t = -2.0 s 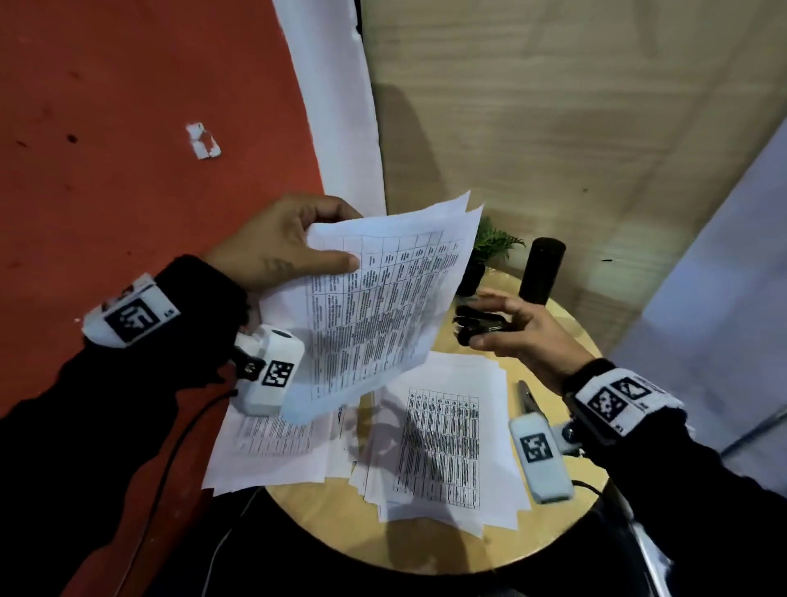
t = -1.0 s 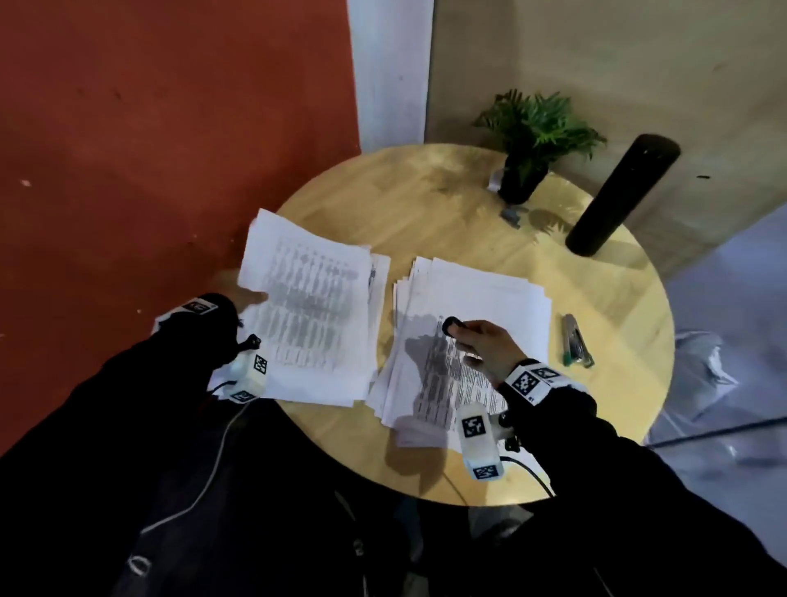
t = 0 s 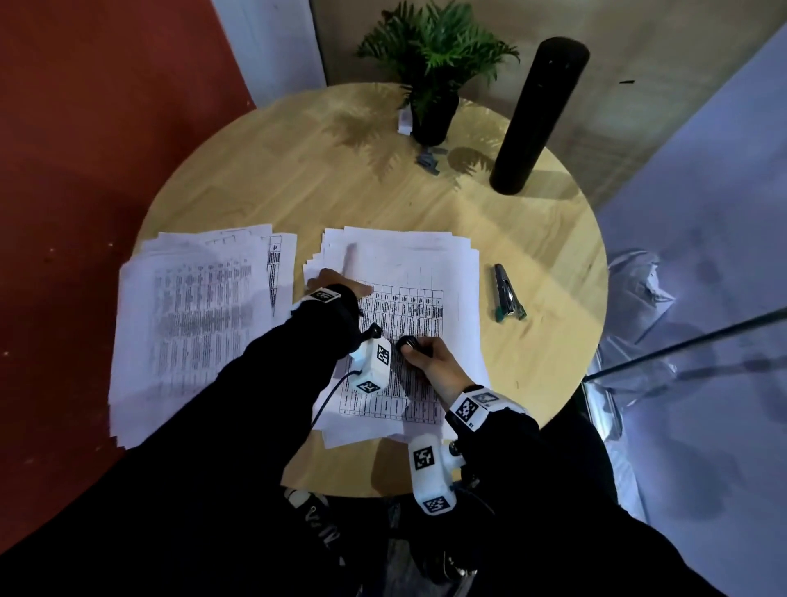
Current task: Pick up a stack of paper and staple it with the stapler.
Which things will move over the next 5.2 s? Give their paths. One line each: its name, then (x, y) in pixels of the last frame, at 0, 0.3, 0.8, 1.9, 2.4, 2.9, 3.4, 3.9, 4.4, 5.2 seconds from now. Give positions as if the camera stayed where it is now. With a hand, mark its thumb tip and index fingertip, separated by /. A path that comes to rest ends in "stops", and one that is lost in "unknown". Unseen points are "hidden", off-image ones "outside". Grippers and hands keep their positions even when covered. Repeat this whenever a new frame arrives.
black staple remover: (412, 346) (411, 345) (475, 204) (753, 87) (771, 82) outside hidden hidden outside (403, 2)
set of printed sheets: (406, 322) (403, 319) (387, 234) (413, 73) (406, 123) (324, 223) (358, 254) (331, 245) (330, 245) (313, 215)
left hand: (378, 288)/(335, 286) (370, 279)/(347, 279) (335, 203)/(335, 182) unknown
right hand: (401, 346)/(411, 346) (401, 345)/(410, 345) (465, 221)/(477, 196) outside/(734, 45) outside/(746, 9) unknown

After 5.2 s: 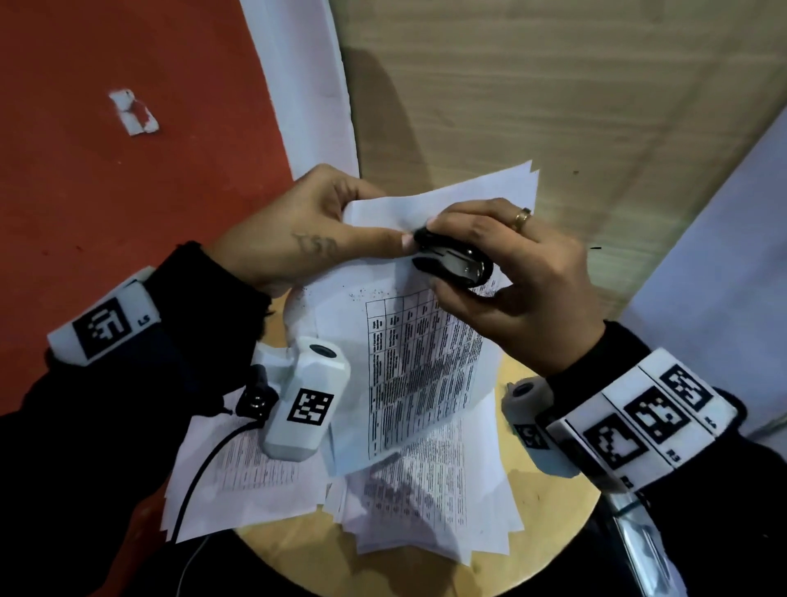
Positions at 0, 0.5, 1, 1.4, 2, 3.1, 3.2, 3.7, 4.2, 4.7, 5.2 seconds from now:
black staple remover: (451, 259) (462, 240) (482, 262) (448, 256) (461, 244) (447, 262) (449, 267) (471, 253) (470, 238) (514, 259) (490, 280)
set of printed sheets: (412, 332) (422, 318) (393, 283) (390, 302) (393, 312) (411, 338) (414, 340) (430, 308) (433, 302) (410, 297) (396, 285)
left hand: (423, 248)/(432, 243) (416, 233)/(424, 227) (374, 217)/(360, 225) (395, 233)/(373, 239) (419, 246)/(407, 236) (443, 263)/(414, 252) (443, 264)/(414, 255) (447, 242)/(427, 235) (445, 212)/(422, 222) (398, 222)/(378, 234) (392, 243)/(369, 236)
right hand: (432, 260)/(431, 222) (427, 252)/(440, 202) (446, 267)/(467, 247) (423, 288)/(423, 239) (429, 271)/(440, 224) (440, 261)/(435, 237) (438, 259)/(437, 240) (444, 260)/(452, 224) (446, 247)/(458, 215) (480, 259)/(491, 234) (471, 310)/(464, 262)

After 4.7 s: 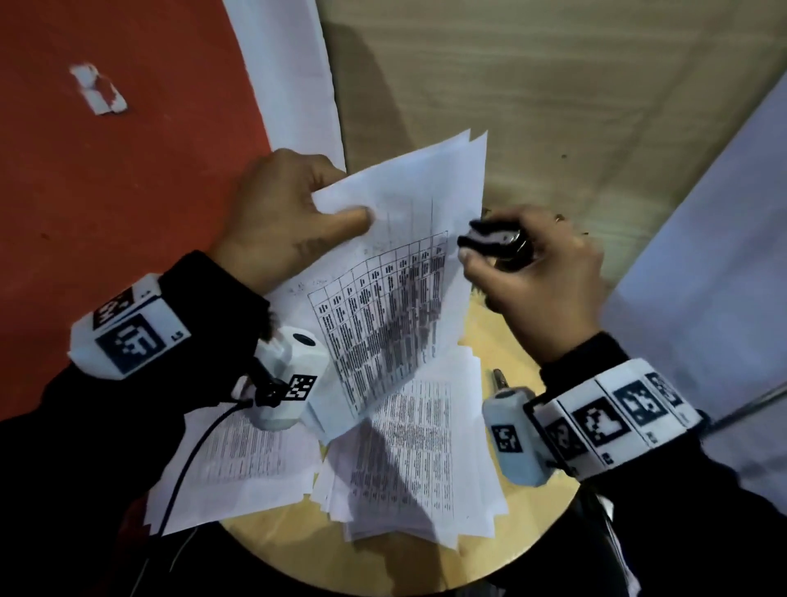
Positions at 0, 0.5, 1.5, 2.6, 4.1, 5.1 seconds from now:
black staple remover: (498, 244) (474, 265) (378, 278) (429, 443) (463, 297) (522, 237)
set of printed sheets: (387, 283) (372, 271) (310, 311) (231, 395) (218, 453) (218, 453)
set of printed sheets: (409, 453) (409, 453) (409, 453) (409, 453) (384, 312) hidden
left hand: (377, 205)/(356, 218) (371, 228)/(347, 220) (280, 330)/(251, 302) (324, 371)/(300, 361) (342, 310)/(344, 299) (366, 163)/(345, 154)
right hand: (464, 244)/(475, 218) (455, 296)/(447, 247) (373, 276)/(378, 272) (415, 436)/(422, 444) (464, 305)/(458, 289) (537, 240)/(512, 215)

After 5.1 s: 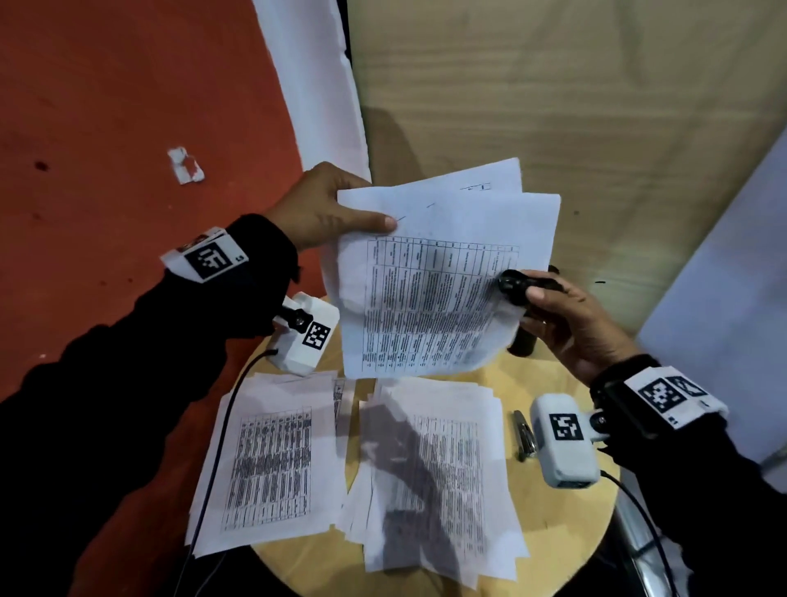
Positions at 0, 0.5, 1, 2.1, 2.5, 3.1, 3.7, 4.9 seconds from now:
black staple remover: (525, 287) (527, 261) (451, 216) (432, 226) (428, 229) (444, 225) (431, 235) (477, 212)
set of printed sheets: (437, 281) (418, 280) (407, 315) (408, 325) (405, 334) (370, 345) (390, 355) (416, 339)
left hand: (401, 229)/(385, 223) (382, 209)/(382, 202) (415, 214)/(402, 214) (417, 238)/(408, 222) (414, 238)/(397, 223) (403, 243)/(400, 226) (411, 252)/(399, 228) (406, 227)/(415, 220)
right hand: (535, 290)/(518, 269) (540, 245)/(528, 243) (413, 249)/(427, 183) (411, 240)/(414, 206) (409, 251)/(407, 209) (415, 254)/(418, 199) (410, 252)/(411, 213) (425, 222)/(480, 188)

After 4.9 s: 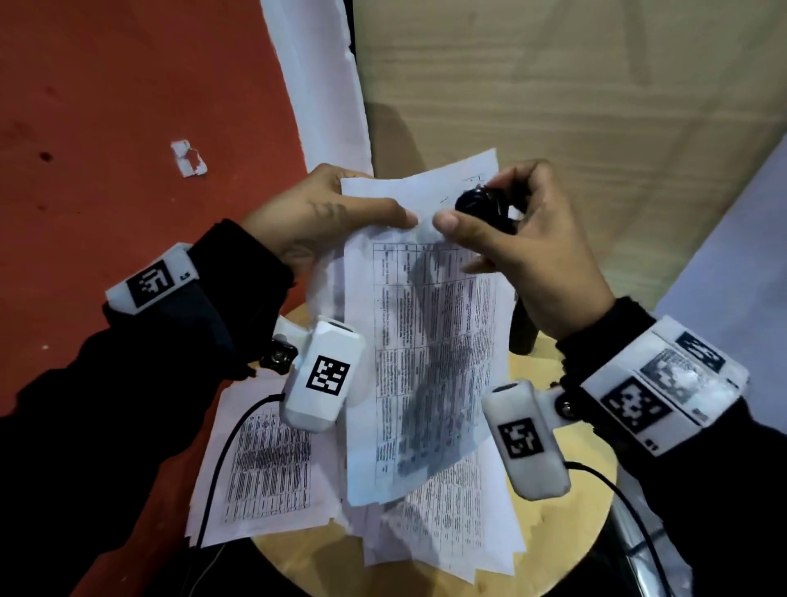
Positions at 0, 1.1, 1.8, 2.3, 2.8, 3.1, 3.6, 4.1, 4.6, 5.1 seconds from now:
black staple remover: (484, 208) (501, 173) (471, 190) (487, 195) (482, 216) (466, 209) (464, 209) (507, 241) (468, 249) (477, 225)
set of printed sheets: (424, 332) (439, 345) (421, 303) (420, 298) (402, 297) (409, 313) (399, 331) (385, 318) (401, 325) (425, 351)
left hand: (413, 222)/(421, 215) (432, 221)/(436, 217) (442, 209)/(431, 213) (425, 215)/(414, 223) (405, 231)/(404, 230) (415, 238)/(403, 237) (443, 213)/(419, 201) (422, 231)/(399, 238) (424, 217)/(413, 229) (438, 198)/(403, 229)
right hand: (434, 218)/(488, 184) (445, 196)/(490, 154) (432, 207)/(470, 172) (439, 209)/(483, 183) (458, 225)/(475, 199) (445, 223)/(439, 203) (436, 221)/(447, 202) (456, 229)/(503, 220) (422, 265)/(458, 190) (453, 239)/(456, 184)

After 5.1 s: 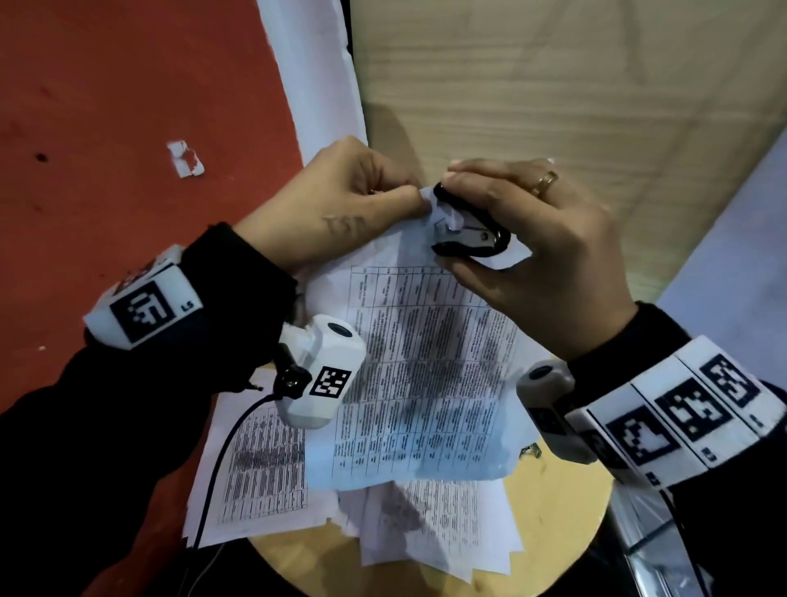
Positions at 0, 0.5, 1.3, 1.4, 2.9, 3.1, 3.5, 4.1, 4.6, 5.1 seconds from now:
black staple remover: (470, 225) (472, 234) (476, 234) (477, 233) (483, 281) (473, 276) (461, 274) (431, 395) (465, 478) (464, 482)
set of printed sheets: (418, 351) (408, 345) (407, 362) (406, 358) (383, 312) (389, 315) (391, 300) (277, 383) (271, 447) (263, 449)
left hand: (430, 198)/(397, 229) (451, 191)/(414, 225) (433, 201)/(397, 234) (433, 201)/(400, 233) (383, 212)/(381, 218) (357, 207)/(357, 197) (305, 283)/(309, 280) (235, 364)/(229, 351) (248, 432)/(203, 399) (402, 445)/(366, 423)
right hand: (446, 239)/(448, 184) (448, 233)/(436, 188) (445, 234)/(448, 205) (444, 232)/(447, 202) (456, 324)/(452, 274) (463, 313)/(451, 263) (455, 289)/(452, 260) (414, 406)/(420, 394) (442, 482)/(453, 477) (443, 486)/(455, 480)

